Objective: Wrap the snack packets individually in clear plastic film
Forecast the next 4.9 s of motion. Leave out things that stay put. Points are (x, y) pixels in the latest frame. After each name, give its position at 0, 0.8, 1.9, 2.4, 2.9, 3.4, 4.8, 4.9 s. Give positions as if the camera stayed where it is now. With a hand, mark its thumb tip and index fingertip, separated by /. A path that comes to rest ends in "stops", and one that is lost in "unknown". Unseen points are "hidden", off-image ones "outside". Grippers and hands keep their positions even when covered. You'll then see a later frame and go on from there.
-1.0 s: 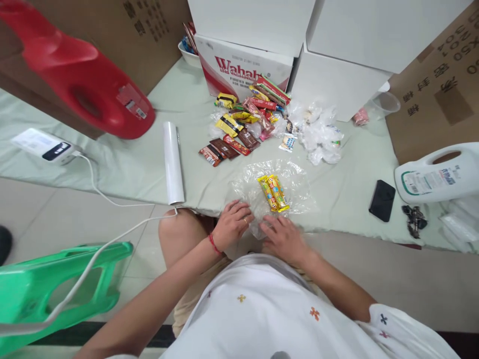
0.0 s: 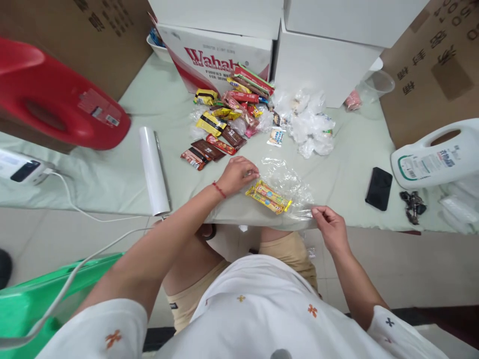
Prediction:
left hand: (258, 176)/(256, 176) (261, 173)/(260, 173) (267, 197)/(275, 193) (269, 203)/(278, 200) unknown
right hand: (312, 210)/(310, 214) (324, 201)/(323, 199) (288, 198)/(287, 187) (285, 188)/(283, 187) (277, 209)/(258, 196) (273, 210)/(258, 199) (276, 188)/(276, 181) (281, 184)/(280, 175)

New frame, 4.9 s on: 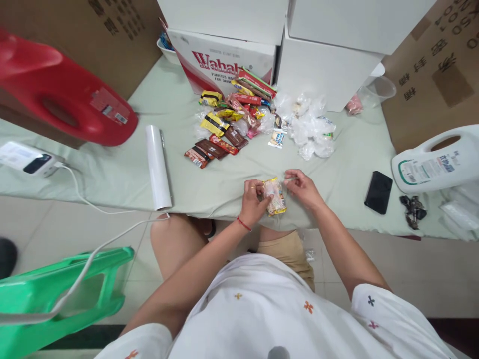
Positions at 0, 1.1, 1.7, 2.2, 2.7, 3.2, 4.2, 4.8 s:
yellow snack bars: (274, 196) (295, 183) (358, 160) (354, 133) (351, 108) stops
clear plastic film sheet: (275, 195) (297, 184) (358, 160) (354, 133) (351, 108) stops
clear plastic film sheet: hidden hidden hidden hidden (310, 128) (305, 131) (256, 182) (247, 181)
left hand: (271, 196)/(263, 185) (292, 195)/(298, 190) (277, 203)/(285, 196) (266, 201)/(274, 198) (264, 202)/(275, 193) (260, 187)/(262, 186) (247, 179)/(246, 179) (239, 178)/(237, 183)
right hand: (280, 184)/(280, 175) (320, 190)/(317, 177) (358, 167)/(367, 165) unknown

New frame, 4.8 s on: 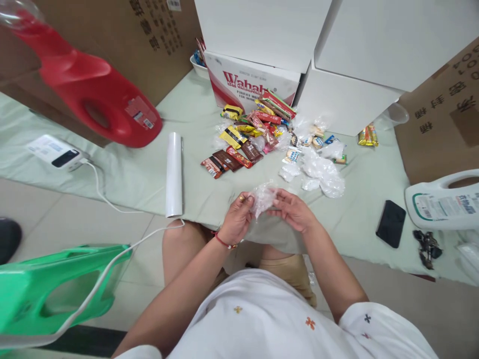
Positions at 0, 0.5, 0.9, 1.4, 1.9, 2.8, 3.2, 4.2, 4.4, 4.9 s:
clear plastic film sheet: (263, 199) (265, 199) (294, 202) (272, 213) (265, 208) (266, 212) (261, 217) (259, 212) (266, 213) (261, 206)
left hand: (256, 197)/(252, 199) (245, 194)/(241, 203) (247, 211)/(254, 203) (266, 213)/(265, 214) (251, 218)/(247, 219) (251, 197)/(248, 203) (250, 194)/(244, 201) (225, 198)/(223, 202) (249, 215)/(245, 211) (224, 193)/(224, 201)
right hand: (276, 198)/(273, 192) (290, 195)/(293, 194) (293, 194)/(298, 196) (292, 201)/(288, 201) (295, 202)/(296, 203) (285, 209)/(287, 212) (284, 200)/(283, 188) (280, 200)/(280, 202) (273, 203)/(276, 206) (294, 189)/(297, 190)

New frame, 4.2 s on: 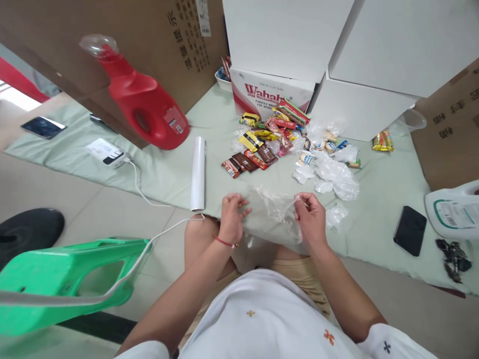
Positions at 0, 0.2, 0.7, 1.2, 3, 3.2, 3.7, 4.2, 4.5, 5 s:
clear plastic film sheet: (275, 208) (282, 208) (276, 204) (275, 197) (268, 209) stops
brown chocolate packet: (266, 155) (266, 155) (266, 155) (266, 155) (266, 155) (266, 155) (262, 151) (268, 159) (246, 157) (243, 157)
left hand: (244, 194)/(241, 198) (266, 209)/(262, 208) (242, 191)/(242, 198) (261, 221)/(272, 215) (260, 200)/(262, 186) stops
right hand: (295, 197)/(296, 200) (290, 199)/(292, 203) (308, 189)/(311, 190) (306, 189)/(307, 190) (270, 165)/(270, 163) (270, 160)/(276, 152) (264, 156)/(269, 151) (270, 166)/(271, 166) (242, 164)/(252, 163) (247, 165)/(248, 154)

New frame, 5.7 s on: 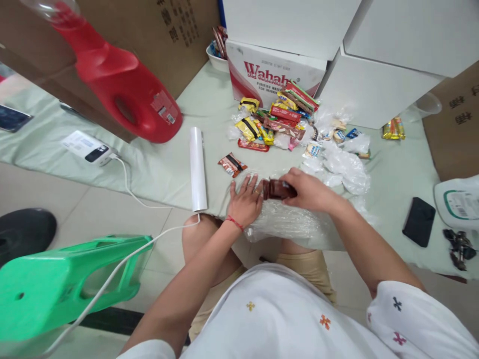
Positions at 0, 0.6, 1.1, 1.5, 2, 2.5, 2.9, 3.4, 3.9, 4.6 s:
clear plastic film sheet: (281, 211) (283, 205) (281, 215) (280, 213) (276, 197) (288, 194) (286, 196) (272, 200) (273, 191) (309, 221)
brown chocolate packets: (278, 189) (279, 198) (279, 198) (279, 198) (279, 198) (276, 198) (282, 196) (272, 199) (269, 194) (309, 221)
brown chocolate packet: (278, 188) (279, 198) (279, 198) (279, 198) (279, 198) (276, 198) (282, 196) (272, 199) (269, 194) (309, 221)
left hand: (261, 196)/(265, 181) (256, 180)/(260, 166) (250, 233)/(266, 223) (259, 233)/(263, 228) (248, 199)/(243, 190) (267, 193)/(270, 196) (272, 200)/(281, 196) (271, 201)/(275, 199) (268, 207)/(261, 189) (311, 214)/(299, 209)
right hand: (283, 199)/(279, 185) (292, 177)/(287, 164) (308, 229)/(298, 212) (309, 216)/(307, 220) (300, 183)/(295, 182) (273, 202)/(267, 188) (301, 191)/(305, 190) (280, 195)/(272, 193) (273, 202)/(268, 191) (314, 228)/(312, 215)

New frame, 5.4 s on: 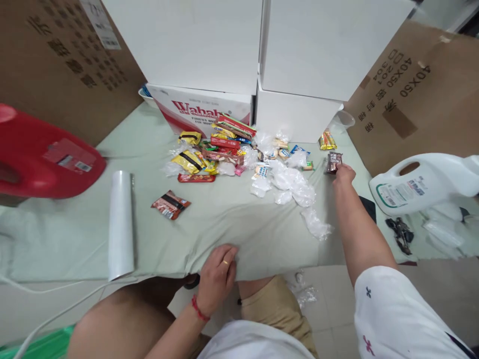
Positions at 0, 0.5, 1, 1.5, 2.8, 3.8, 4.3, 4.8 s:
clear plastic film sheet: (334, 163) (329, 151) (326, 135) (332, 142) stops
brown chocolate packets: (334, 163) (329, 151) (326, 135) (332, 142) stops
brown chocolate packet: (334, 163) (329, 151) (326, 135) (332, 142) stops
clear plastic film sheet: (284, 179) (284, 179) (284, 179) (277, 173) (274, 217) (260, 234) (269, 209) (263, 220)
left hand: (230, 259)/(241, 251) (230, 257)/(242, 251) (231, 255)/(241, 248) (230, 252)/(238, 248) (243, 226)/(239, 232) (245, 220)/(245, 231) (237, 231)/(234, 250) (240, 224)/(237, 230)
right hand: (338, 163)/(339, 161) (327, 159)/(327, 155) (329, 137)/(327, 139) (273, 177)/(270, 177) (284, 203)/(284, 204) (263, 232)/(263, 217) (276, 206)/(277, 212) (284, 210)/(286, 214)

